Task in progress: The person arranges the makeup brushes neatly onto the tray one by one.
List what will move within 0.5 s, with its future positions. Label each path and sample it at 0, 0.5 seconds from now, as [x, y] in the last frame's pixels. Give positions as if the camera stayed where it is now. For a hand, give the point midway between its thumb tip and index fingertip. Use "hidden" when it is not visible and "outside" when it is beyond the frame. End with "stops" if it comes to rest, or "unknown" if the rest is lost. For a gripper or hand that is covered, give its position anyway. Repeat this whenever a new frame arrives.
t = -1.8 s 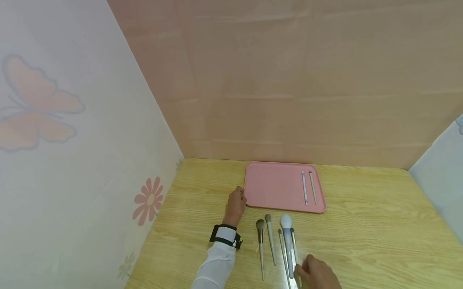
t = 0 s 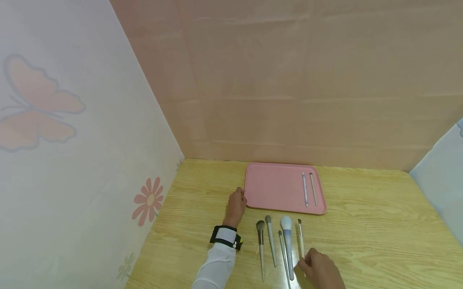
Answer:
right hand: [308, 269] [306, 257]

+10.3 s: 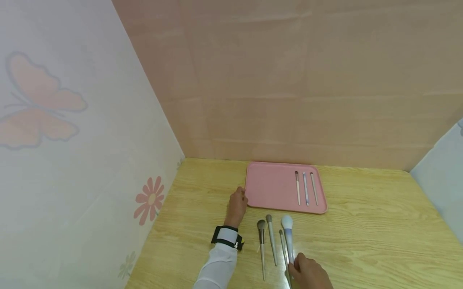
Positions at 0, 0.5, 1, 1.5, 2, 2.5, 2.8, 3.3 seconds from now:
large pale blue powder brush: [289, 246] [291, 246] [293, 242] [294, 232] [295, 217] [291, 200] [292, 193] [293, 190]
right hand: [297, 273] [298, 273] [300, 270] [302, 260] [303, 245] [299, 226] [299, 216] [299, 209]

